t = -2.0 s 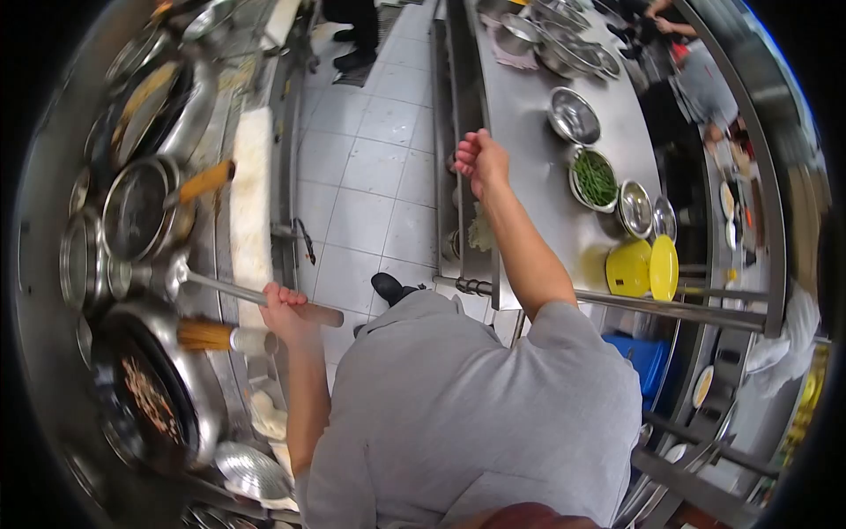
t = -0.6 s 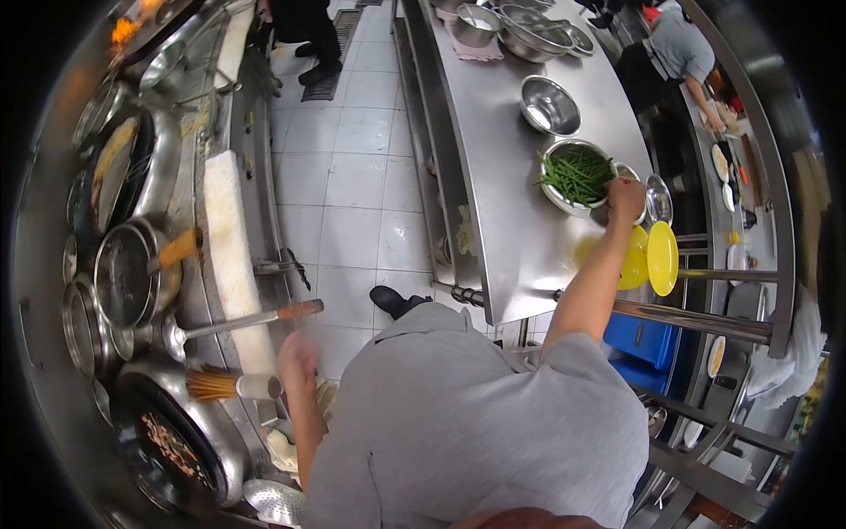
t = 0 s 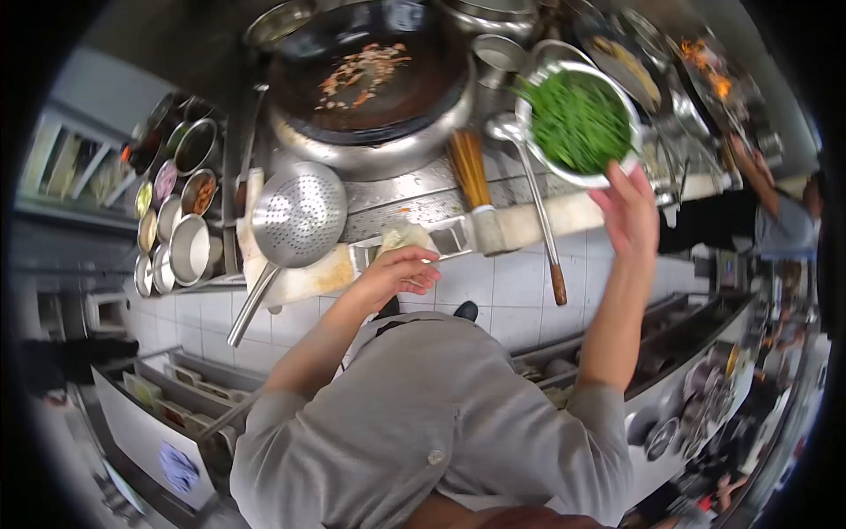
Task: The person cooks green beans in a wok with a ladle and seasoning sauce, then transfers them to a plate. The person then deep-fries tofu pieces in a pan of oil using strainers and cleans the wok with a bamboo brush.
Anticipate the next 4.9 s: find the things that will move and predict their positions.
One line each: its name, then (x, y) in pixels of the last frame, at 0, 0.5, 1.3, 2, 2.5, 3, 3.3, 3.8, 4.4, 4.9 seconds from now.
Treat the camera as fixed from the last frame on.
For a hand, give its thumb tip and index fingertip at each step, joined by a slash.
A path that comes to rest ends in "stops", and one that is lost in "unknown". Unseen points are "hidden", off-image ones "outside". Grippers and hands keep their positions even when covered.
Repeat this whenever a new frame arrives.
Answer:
long steel ladle with wooden handle: (537, 198) (537, 198) (537, 198) (537, 198) (530, 177) (479, 149) (456, 134) (452, 106) (513, 118) (533, 124)
steel mixing bowl: (579, 123) (347, 9) (670, 318) hidden hidden hidden hidden hidden hidden hidden
green beans: (578, 122) (367, 68) stops
dark sauce bottle with orange cap: (140, 153) (140, 153) (140, 153) (140, 153) (140, 153) (134, 159) (137, 153) (99, 149) (288, 79) (274, 79)
left hand: (423, 263)/(434, 259) (291, 300)/(300, 281) (421, 300)/(434, 285) (424, 322)/(441, 304) (206, 254)/(209, 242) (134, 159)/(118, 169) (142, 151)/(127, 160) (98, 131)/(83, 145) (284, 91)/(288, 68) (276, 94)/(274, 73)
right hand: (615, 166)/(612, 148) (366, 37)/(368, 28) (645, 336)/(640, 334) (659, 338)/(651, 333) (529, 254)/(532, 257) (467, 239)/(470, 248) (446, 236)/(450, 245) (436, 197)/(439, 201) (517, 210)/(518, 211) (541, 213)/(543, 213)

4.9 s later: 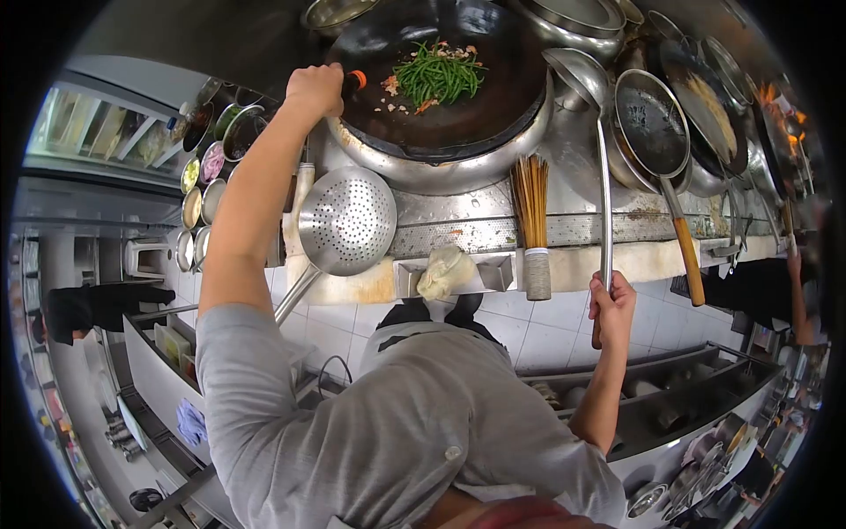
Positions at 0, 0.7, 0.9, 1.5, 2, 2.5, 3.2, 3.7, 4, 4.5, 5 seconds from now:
long steel ladle with wooden handle: (605, 183) (564, 185) (538, 178) (451, 110) (453, 92) (495, 65) (521, 88) (454, 122) (522, 155) (513, 94) (460, 160)
green beans: (438, 75) (438, 75) (438, 75) (438, 75) (436, 44) (440, 53) (435, 101) (438, 100) (457, 113) (442, 57) (393, 94)
dark sauce bottle with orange cap: (330, 85) (308, 81) (189, 126) (185, 134) stops
bunched white cloth: (447, 271) (447, 271) (447, 271) (447, 271) (447, 271) (447, 271) (447, 271) (452, 264) (458, 260) (406, 223) (439, 143)
left hand: (332, 105)/(330, 80) (321, 102)/(299, 77) (211, 122)/(185, 121) (195, 128)/(177, 135) (175, 143)/(172, 137) (464, 322)/(467, 309) (517, 300)/(510, 289) (457, 280)/(442, 252) (453, 283)/(444, 248) (383, 214)/(402, 205) (424, 126)/(435, 130)
right hand: (593, 280)/(595, 280) (556, 300)/(558, 300) (526, 282)/(530, 286) (481, 237)/(491, 183) (490, 161)/(489, 119) (526, 121)/(528, 87) (543, 150)/(546, 117) (523, 170)/(502, 132) (596, 256)/(584, 205) (514, 159)/(529, 127) (508, 256)/(509, 204)

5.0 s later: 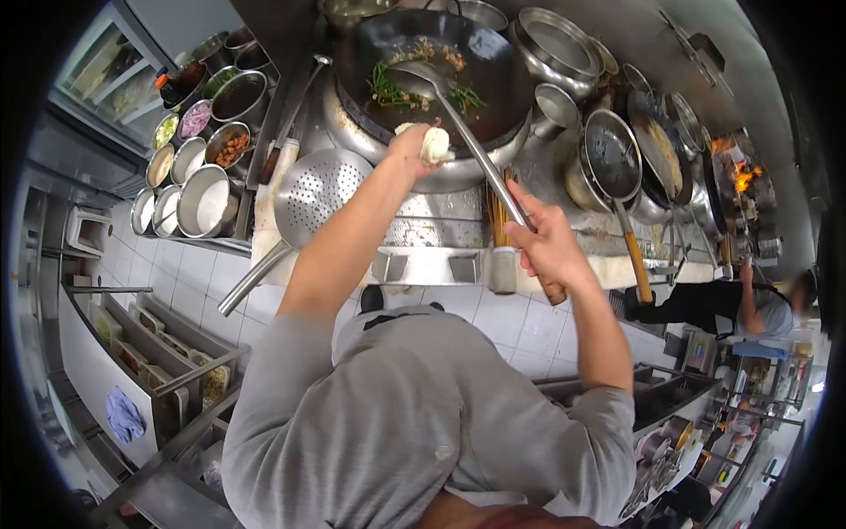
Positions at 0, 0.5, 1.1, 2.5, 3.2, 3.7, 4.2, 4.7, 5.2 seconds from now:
long steel ladle with wooden handle: (476, 148) (496, 121) (498, 137) (454, 133) (493, 164) (495, 174) (502, 133) (518, 131) (482, 137)
green beans: (403, 89) (447, 53) (424, 84) (436, 74) (475, 92) (472, 103) (474, 44) (441, 84) (418, 90)
bunched white cloth: (428, 143) (428, 197) (426, 140) (342, 221) (421, 146) (428, 146) (428, 202) (421, 142) (426, 145)
large black wok: (432, 82) (446, 93) (429, 84) (433, 76) (462, 84) (452, 89) (450, 114) (438, 81) (428, 79)
left hand: (427, 122)/(436, 127) (432, 178)/(440, 173) (424, 126)/(430, 131) (343, 199)/(351, 195) (433, 123)/(441, 131) (423, 141)/(432, 140) (429, 179)/(437, 174) (419, 125)/(428, 131) (424, 128)/(433, 134)
right hand: (511, 230)/(511, 190) (520, 186)/(522, 147) (496, 186)/(509, 160) (488, 197)/(487, 162) (520, 211)/(514, 178) (533, 243)/(529, 201) (532, 202)/(532, 166) (508, 182)/(525, 162) (508, 192)/(510, 163)

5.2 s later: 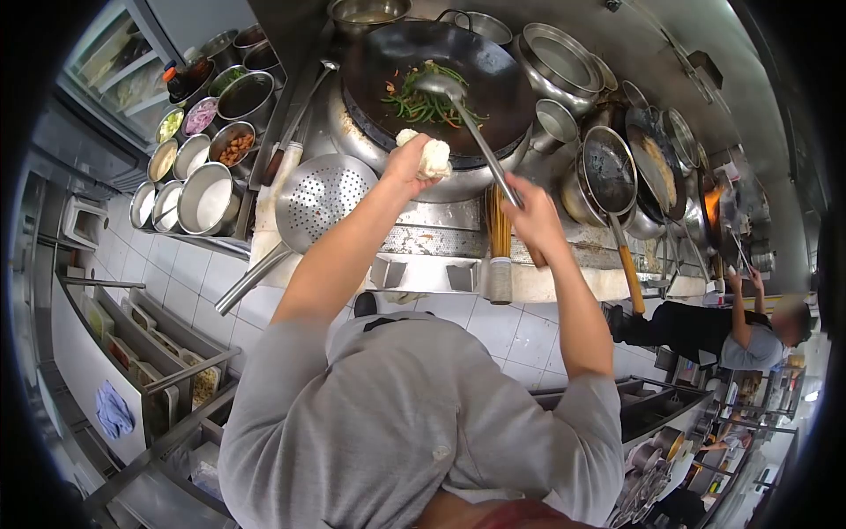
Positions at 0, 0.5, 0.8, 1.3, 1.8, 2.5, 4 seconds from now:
long steel ladle with wooden handle: (485, 149) (459, 133) (511, 178) (505, 147) (519, 171) (472, 115) (518, 190)
green beans: (426, 101) (437, 103) (448, 118) (471, 75) (429, 97) (426, 90) (434, 107)
bunched white cloth: (428, 155) (430, 156) (429, 151) (433, 179) (428, 152) (429, 154) (438, 162)
large black wok: (436, 90) (437, 89) (439, 91) (456, 96) (444, 96) (439, 91) (451, 105)
left hand: (429, 138)/(437, 144) (428, 137)/(436, 144) (429, 132)/(438, 137) (429, 160)/(436, 160) (423, 136)/(433, 141) (427, 135)/(436, 144) (432, 145)/(445, 148)
right hand: (508, 203)/(511, 175) (497, 191)/(495, 157) (536, 256)/(541, 217) (529, 206)/(532, 174) (532, 232)/(540, 203) (485, 162)/(491, 137) (558, 256)/(550, 221)

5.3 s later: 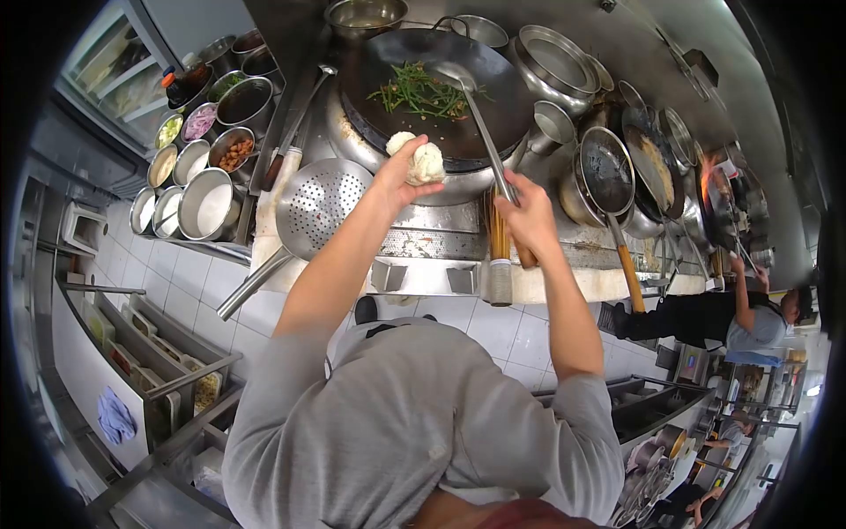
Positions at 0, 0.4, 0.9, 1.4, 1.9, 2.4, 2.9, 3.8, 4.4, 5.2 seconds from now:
long steel ladle with wooden handle: (488, 143) (511, 195) (496, 201) (539, 184) (540, 178) (529, 206) (504, 231) (495, 227) (539, 354) outside
green beans: (420, 91) (433, 107) (459, 115) (464, 85) (450, 105) (501, 126) (506, 154) (526, 156) (616, 292) (653, 499)
bunched white cloth: (420, 160) (437, 161) (429, 167) (445, 184) (431, 168) (421, 194) (420, 220) (425, 230) (452, 270) (585, 409)
large black wok: (435, 95) (440, 103) (449, 106) (450, 117) (455, 107) (486, 121) (490, 137) (494, 144) (585, 242) (621, 449)
left hand: (425, 139)/(429, 145) (430, 143)/(440, 145) (423, 154)/(435, 156) (440, 163)/(452, 165) (429, 153)/(438, 156) (431, 183)/(429, 182) (429, 207)/(426, 209) (434, 218)/(436, 219) (468, 264)/(469, 261) (593, 412)/(592, 411)
right hand: (501, 199)/(507, 174) (553, 259)/(544, 221) (539, 279)/(532, 241) (574, 240)/(566, 211) (553, 239)/(557, 212) (548, 237)/(534, 221) (478, 313)/(482, 303) (464, 289)/(456, 300) (535, 383)/(510, 366) outside/(584, 528)

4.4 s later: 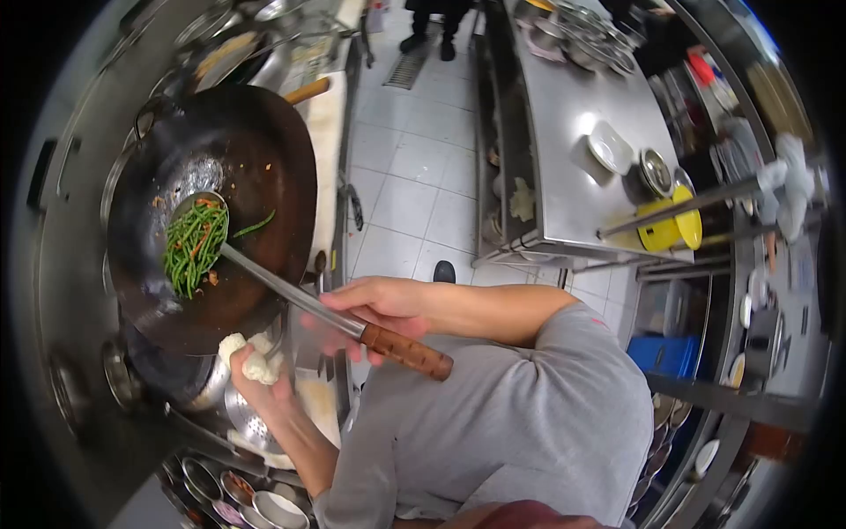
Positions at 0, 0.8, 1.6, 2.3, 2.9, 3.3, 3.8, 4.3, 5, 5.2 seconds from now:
long steel ladle with wooden handle: (291, 294) (612, 129) (615, 192) (620, 193) (614, 95) (602, 118) (612, 146) (614, 155) (630, 152) (617, 155)
green beans: (194, 243) (576, 41) (613, 133) (622, 133) stops
bunched white cloth: (252, 360) (429, 151) (389, 143) (473, 98) (521, 86) (542, 75) (546, 76) (554, 76) stops
large black wok: (211, 218) (499, 88) (466, 87) (538, 62) (576, 46) (599, 46) (603, 54) (606, 51) (601, 51) (600, 46)
left hand: (243, 347)/(245, 342) (436, 138)/(435, 139) (398, 133)/(395, 137) (482, 87)/(480, 90) (528, 80)/(526, 78) (552, 71)/(550, 69) stops
right hand: (324, 294)/(311, 322) (631, 163)/(607, 149) (596, 227)/(610, 219) (595, 233)/(610, 226) (607, 117)/(613, 112) (601, 161)/(611, 153) (606, 187)/(619, 176) (604, 205)/(617, 195) (614, 196)/(629, 186) (606, 199)/(623, 187)

